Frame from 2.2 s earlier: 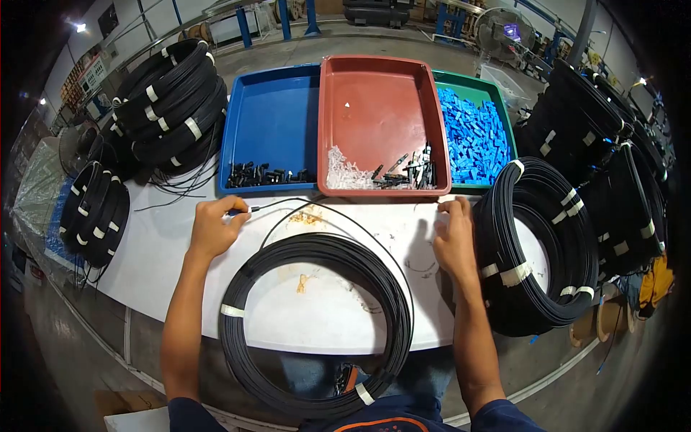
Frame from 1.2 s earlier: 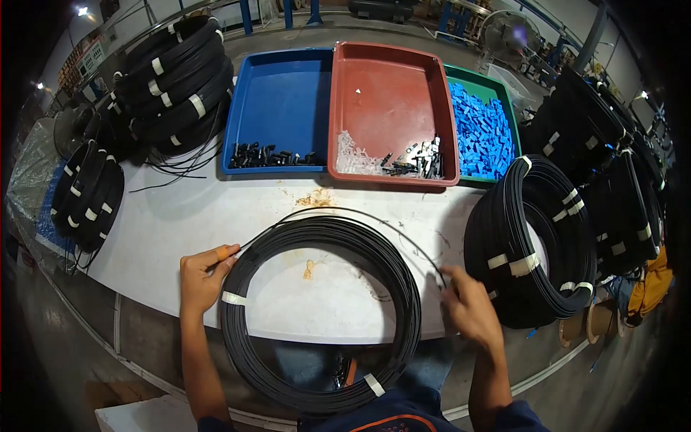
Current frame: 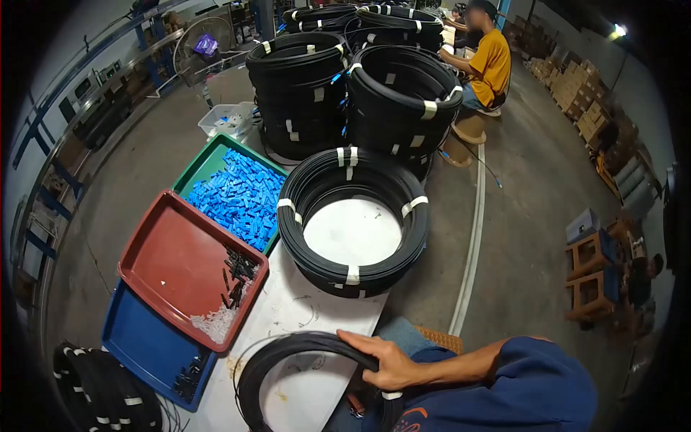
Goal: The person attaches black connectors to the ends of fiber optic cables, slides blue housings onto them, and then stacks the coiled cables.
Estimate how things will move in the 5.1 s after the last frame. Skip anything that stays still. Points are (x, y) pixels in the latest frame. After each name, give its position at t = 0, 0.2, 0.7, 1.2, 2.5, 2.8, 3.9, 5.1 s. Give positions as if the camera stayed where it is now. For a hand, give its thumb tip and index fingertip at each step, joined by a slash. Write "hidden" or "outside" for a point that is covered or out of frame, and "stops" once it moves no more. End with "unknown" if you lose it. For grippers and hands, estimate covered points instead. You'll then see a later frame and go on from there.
thick black cable coil: (321, 397) (314, 350) (359, 204) (352, 201) (352, 205) (346, 207) (340, 217) (340, 217)
thin black cable coil: (89, 391) (89, 391) (89, 391) (89, 391) (89, 391) (89, 391) (89, 391) outside
left hand: outside (258, 412)/(199, 374) (296, 227)/(271, 191) (295, 223)/(271, 189) (294, 203)/(273, 188) (288, 203)/(260, 195) unknown
right hand: (372, 368)/(346, 328) (408, 316)/(410, 231) (425, 191)/(438, 141) (416, 187)/(427, 141) (402, 176)/(412, 156) (396, 167)/(405, 141) (74, 363)/(83, 337) (232, 402)/(191, 381)

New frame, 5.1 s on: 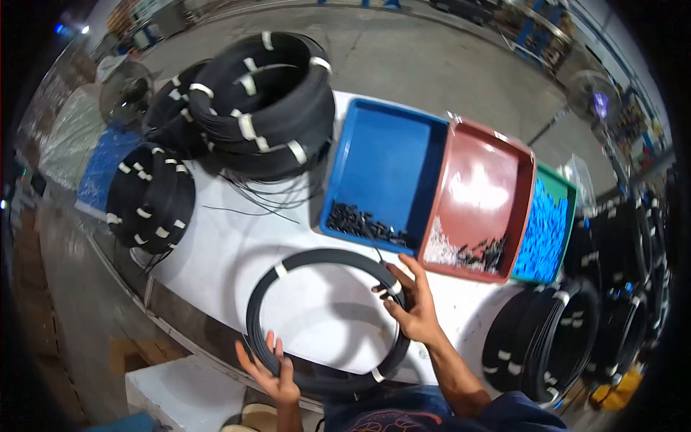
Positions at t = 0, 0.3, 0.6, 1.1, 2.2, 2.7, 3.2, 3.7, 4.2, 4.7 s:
thin black cable coil: (327, 321) (352, 351) (380, 364) (387, 363) (399, 365) (400, 346) stops
left hand: (284, 360)/(235, 341) (312, 387)/(267, 371) (331, 388)/(294, 372) (342, 387)/(313, 371) (349, 346)/(368, 321) (391, 310)/(407, 302) (340, 235)/(342, 228) (342, 213)/(343, 207) (348, 206)/(347, 201) (344, 218)/(349, 212)
right hand: (387, 303)/(400, 255) (409, 342)/(416, 311) (433, 358)/(438, 335) (444, 318)/(450, 306) (507, 260)/(506, 250) (409, 282)/(410, 278) (410, 280)/(410, 276) stops

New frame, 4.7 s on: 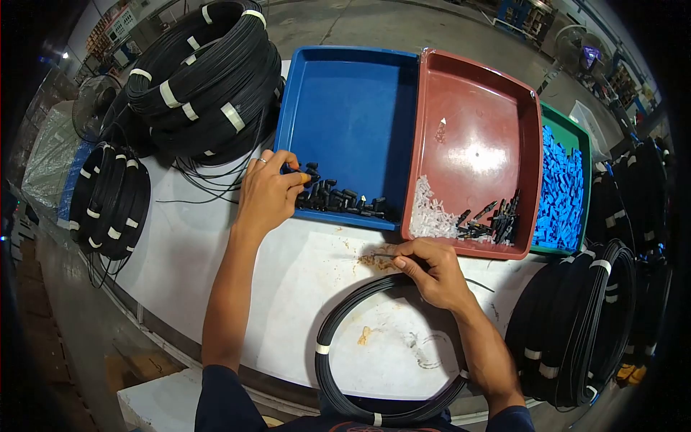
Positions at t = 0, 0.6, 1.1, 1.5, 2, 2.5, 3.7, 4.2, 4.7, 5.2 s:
thin black cable coil: (392, 350) (394, 349) (394, 350) (396, 350) (397, 350) (399, 352) (416, 365) stops
small black connector boot: hidden hidden hidden hidden hidden (332, 192) (445, 268) (444, 275) (448, 279) (452, 285)
left hand: (299, 191)/(304, 182) (297, 188)/(299, 185) (305, 187)/(308, 178) (300, 191)/(304, 186) (305, 193)/(307, 189) (328, 207)/(334, 201) (439, 274)/(444, 267) (438, 280)/(442, 270) (442, 286)/(446, 274) (447, 287)/(448, 280)
right hand: (396, 261)/(394, 253) (396, 261)/(395, 256) (396, 261)/(396, 257) (396, 261)/(397, 257) (397, 261)/(396, 258) (407, 254)/(407, 242) (477, 277)/(481, 277) (475, 288)/(477, 287) (471, 286)/(473, 286) (457, 295)/(460, 286)

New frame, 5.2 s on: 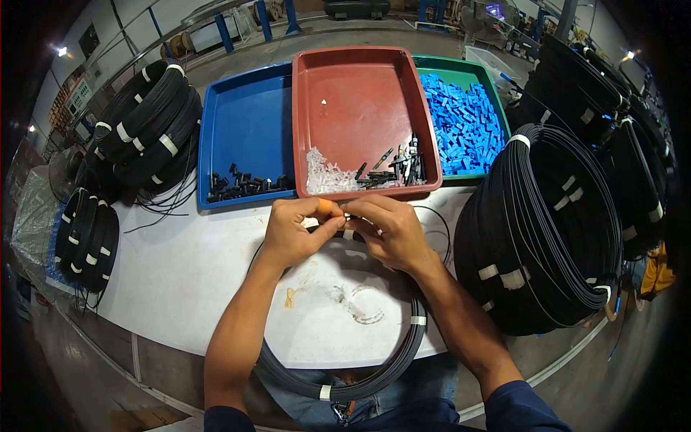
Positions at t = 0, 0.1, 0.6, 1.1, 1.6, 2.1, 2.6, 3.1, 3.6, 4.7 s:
thin black cable coil: (340, 314) (341, 314) (343, 307) (344, 281) (337, 281) (333, 310) stops
black connector body: hidden hidden hidden hidden (379, 146) (328, 201) (326, 221) (331, 226) (336, 228) (323, 225)
left hand: (339, 219)/(338, 211) (340, 222)/(338, 215) (339, 211)/(337, 201) (383, 161)/(383, 148) (374, 152)/(383, 138) (328, 211)/(331, 192) (319, 226)/(317, 205) (319, 229)/(319, 204) (324, 235)/(326, 212) (323, 233)/(304, 207)

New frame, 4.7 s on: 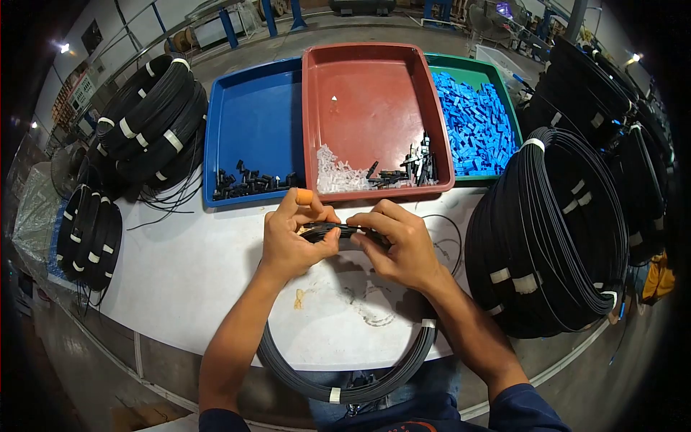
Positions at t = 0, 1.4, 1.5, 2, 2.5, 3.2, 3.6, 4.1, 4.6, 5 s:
black connector body: (336, 226) (348, 230) (347, 230) (349, 230) (356, 229) (359, 230) (369, 243) (370, 241) (363, 231) (364, 233)
left hand: (335, 233)/(316, 207) (341, 240)/(329, 226) (344, 241)/(330, 225) (349, 238)/(333, 217) (347, 235)/(345, 229) (350, 239)/(348, 235) (349, 239)/(357, 239) (351, 241)/(362, 243) (349, 234)/(353, 238) (349, 235)/(350, 240)
right hand: (362, 235)/(355, 219) (376, 240)/(369, 234) (372, 241)/(367, 236) (362, 242)/(369, 240) (365, 231)/(367, 222) (370, 241)/(372, 233) (373, 241)/(372, 233) (378, 245)/(376, 238) (375, 235)/(370, 227) (377, 236)/(373, 226)

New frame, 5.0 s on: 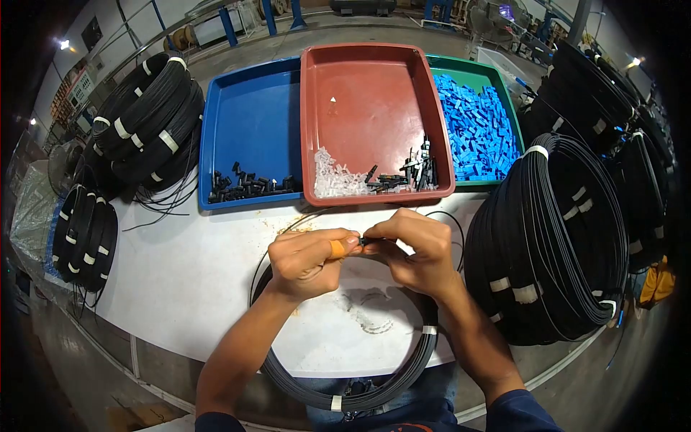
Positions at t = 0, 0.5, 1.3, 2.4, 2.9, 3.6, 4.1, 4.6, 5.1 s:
thin black cable coil: (344, 321) (347, 319) (346, 319) (340, 287) (346, 321) (340, 318) stops
black connector body: (363, 241) (365, 240) (338, 239) (339, 254) (361, 219) (345, 230) stops
small clear plastic cap: hidden hidden hidden hidden (331, 217) (329, 230) stops
left hand: (347, 243)/(349, 249) (347, 244)/(353, 244) (334, 241)/(328, 209) (322, 160)/(324, 159) (326, 223)/(325, 215) (321, 233)/(321, 224) stops
right hand: (376, 245)/(372, 235) (367, 249)/(368, 235) (380, 254)/(349, 236) (377, 267)/(354, 242) (384, 225)/(375, 212) (373, 234)/(363, 222) stops

